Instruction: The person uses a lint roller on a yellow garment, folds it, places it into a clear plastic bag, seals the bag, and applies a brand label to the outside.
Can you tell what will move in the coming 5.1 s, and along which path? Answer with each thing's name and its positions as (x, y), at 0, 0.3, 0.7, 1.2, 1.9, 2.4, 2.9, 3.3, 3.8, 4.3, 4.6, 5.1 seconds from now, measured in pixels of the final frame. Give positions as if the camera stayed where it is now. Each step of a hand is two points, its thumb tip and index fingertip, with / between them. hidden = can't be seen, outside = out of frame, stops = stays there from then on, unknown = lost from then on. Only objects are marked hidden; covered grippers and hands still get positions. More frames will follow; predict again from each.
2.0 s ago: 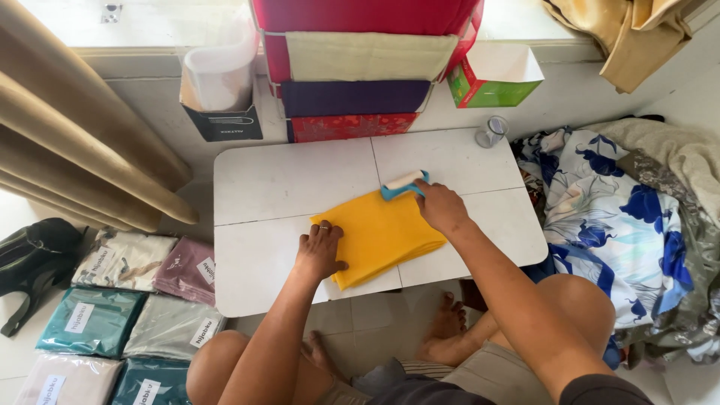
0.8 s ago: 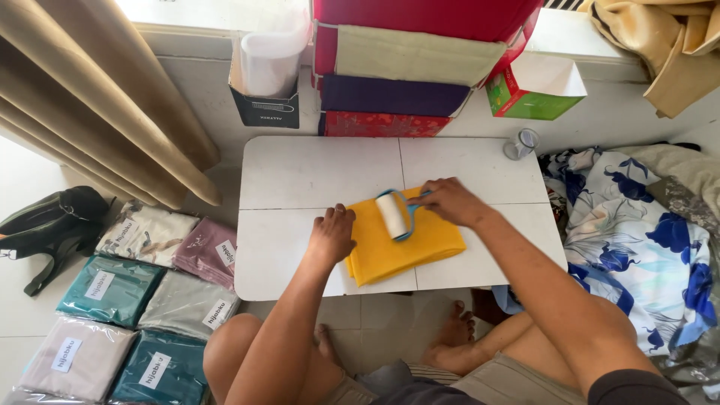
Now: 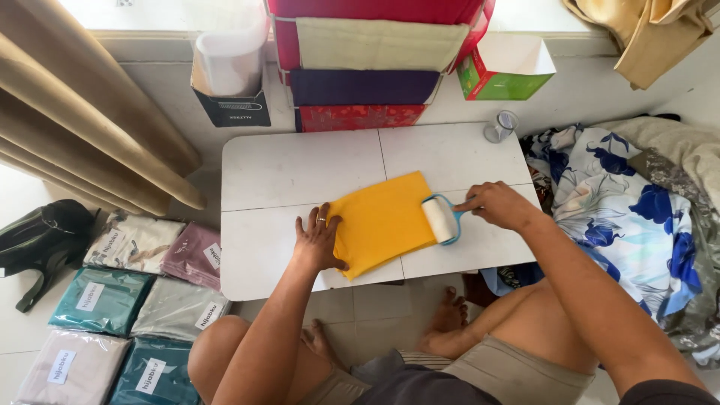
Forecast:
yellow folded garment: (382, 223) (379, 225) (387, 212) (389, 214) (392, 222) (388, 221) (381, 183) (385, 229) (389, 229) (399, 222) (392, 226) (389, 230)
blue lint roller: (447, 217) (413, 230) (371, 239) (512, 47) (523, 68) (523, 68) (523, 68) (523, 68) (523, 68) (541, 38) (444, 194) (427, 187)
left hand: (344, 268)/(337, 222) (327, 262)/(329, 215) (322, 220)/(324, 194) (339, 211)/(333, 187) (351, 217)/(350, 198) (350, 212)/(357, 196) (335, 204)/(338, 199) (364, 258)/(363, 249) (350, 260)/(349, 226) (349, 232)/(351, 213) (352, 260)/(357, 233) (349, 273)/(350, 238)
right hand: (474, 212)/(457, 212) (440, 227)/(424, 225) (394, 237)/(384, 233) (536, 64)/(541, 46) (428, 128)/(436, 90) (417, 204)/(406, 192) (431, 187)/(432, 180) (427, 241)/(426, 228) (434, 188)/(432, 168) (546, 69)/(568, 14) (469, 203)/(462, 186) (443, 196)/(439, 183)

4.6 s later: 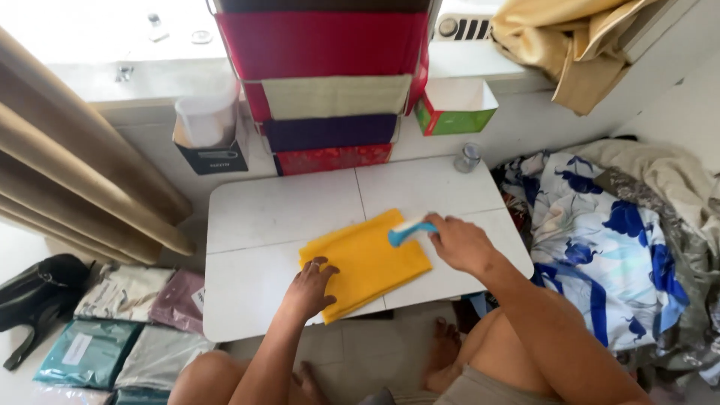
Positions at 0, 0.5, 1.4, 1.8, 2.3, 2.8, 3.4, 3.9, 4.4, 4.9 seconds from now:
blue lint roller: (413, 231) (399, 225) (399, 252) (414, 262) (431, 252) (360, 287) (340, 289) (392, 232) (344, 247) (351, 241)
left hand: (331, 301)/(335, 274) (329, 314)/(329, 279) (332, 312)/(328, 274) (333, 314)/(328, 274) (333, 315)/(329, 274) (299, 281)/(313, 262) (299, 278)/(306, 261) (292, 277)/(297, 261) (282, 277)/(287, 258) (283, 275)/(293, 258)
right hand: (434, 237)/(428, 222) (413, 233)/(410, 221) (419, 257)/(403, 243) (444, 253)/(423, 249) (458, 244)/(437, 240) (388, 276)/(364, 275) (370, 276)/(346, 274) (416, 222)/(396, 220) (365, 236)/(345, 234) (369, 228)/(353, 229)

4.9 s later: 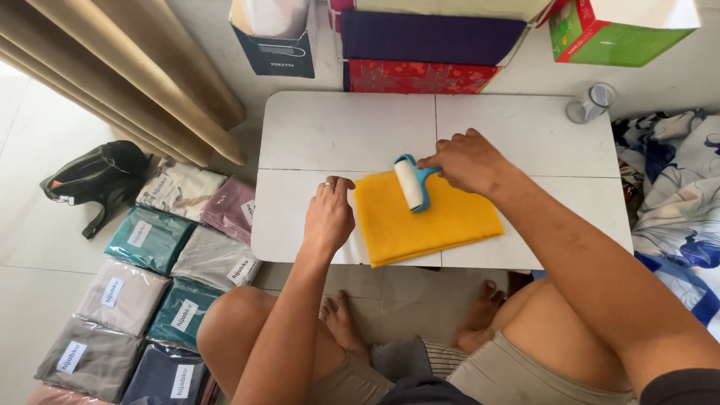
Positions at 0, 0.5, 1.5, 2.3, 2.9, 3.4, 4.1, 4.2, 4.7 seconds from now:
blue lint roller: (416, 181) (390, 195) (473, 197) (513, 171) (638, 27) stops
left hand: (337, 205)/(350, 188) (364, 206)/(375, 194) (385, 237)/(385, 206) (382, 241)/(384, 196) (383, 235)/(386, 198) (407, 225)/(398, 194) (465, 194)/(436, 165) (469, 193)/(439, 164) (470, 189)/(446, 168)
right hand: (442, 170)/(422, 168) (421, 190)/(400, 180) (498, 201)/(494, 187) (552, 181)/(540, 165) (615, 16)/outside (432, 220)/(440, 190) (484, 196)/(491, 196) (496, 190)/(497, 193) (483, 169)/(487, 165)

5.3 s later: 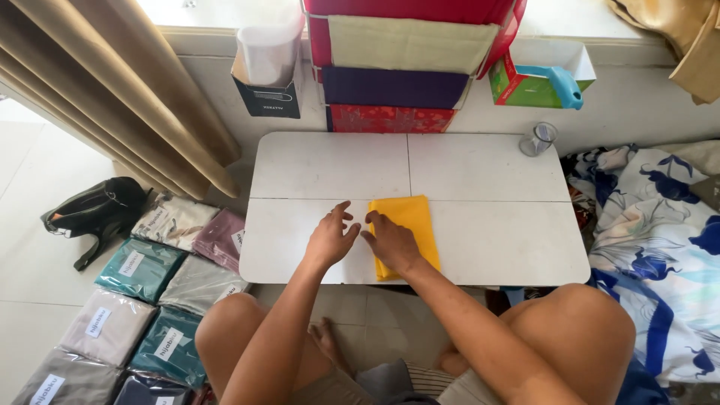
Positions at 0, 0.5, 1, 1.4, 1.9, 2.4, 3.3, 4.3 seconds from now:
blue lint roller: (554, 80) (554, 80) (549, 58) (427, 225) (414, 226) (418, 218) (425, 250) (405, 251)
left hand: (358, 227)/(347, 205) (391, 260)/(384, 222) (411, 250)/(389, 213) (403, 263)/(383, 215) (403, 268)/(380, 215) (401, 268)/(381, 215) (402, 271)/(387, 217) (354, 231)/(375, 219)
right hand: (367, 233)/(370, 223) (455, 164)/(465, 156) (554, 70)/(578, 41) (451, 230)/(448, 216) (434, 227)/(432, 218) (438, 225)/(436, 213) (462, 242)/(438, 236) (437, 244)/(415, 239)

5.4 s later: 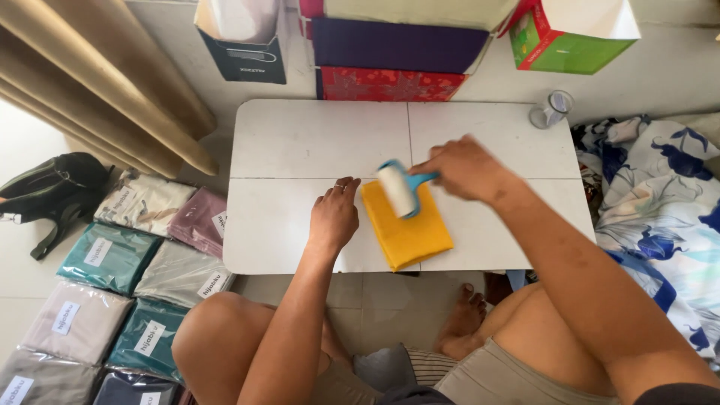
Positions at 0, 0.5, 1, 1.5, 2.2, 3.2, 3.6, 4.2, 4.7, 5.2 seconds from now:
yellow folded garment: (406, 223) (406, 223) (406, 219) (406, 221) (404, 216) (419, 223) (418, 224) (398, 199) (400, 209) (395, 210)
blue lint roller: (403, 188) (392, 192) (412, 188) (422, 201) (457, 242) (646, 18) (646, 18) (646, 18) (646, 18) (468, 117)
left hand: (344, 206)/(357, 182) (343, 208)/(354, 181) (364, 222)/(374, 210) (366, 223)/(373, 212) (367, 219)/(372, 210) (395, 208)/(396, 184) (400, 217)/(410, 196) (417, 262)/(408, 231) (398, 232)/(377, 195) (403, 247)/(368, 193)
right hand: (437, 183)/(410, 174) (421, 180)/(400, 175) (445, 178)/(423, 169) (444, 208)/(443, 198) (482, 231)/(491, 239) (454, 161)/(455, 102) (439, 212)/(430, 197) (445, 247)/(432, 227) (571, 19)/outside (496, 152)/(497, 116)

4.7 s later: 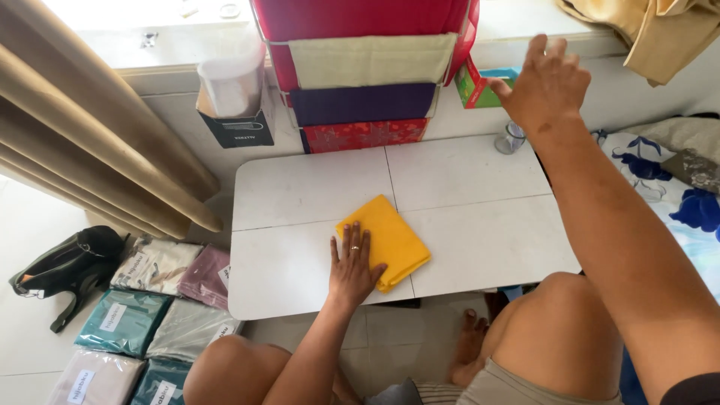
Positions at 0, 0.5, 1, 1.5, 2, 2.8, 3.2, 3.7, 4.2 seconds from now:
blue lint roller: (502, 75) (420, 156) (382, 206) (379, 208) (385, 219) (397, 256) (419, 244) (428, 239) (390, 238)
left hand: (385, 264)/(363, 232) (390, 277)/(355, 231) (388, 279)/(351, 231) (387, 278)/(352, 230) (386, 278)/(352, 229) (380, 285)/(354, 228) (381, 288)/(353, 230) (379, 289)/(354, 231) (360, 280)/(346, 231)
right hand: (491, 77)/(548, 48) (449, 182)/(447, 154) (404, 223)/(396, 208) (400, 215)/(393, 204) (404, 224)/(396, 214) (431, 248)/(408, 247) (450, 234)/(424, 233) (453, 225)/(429, 229) (415, 237)/(396, 228)

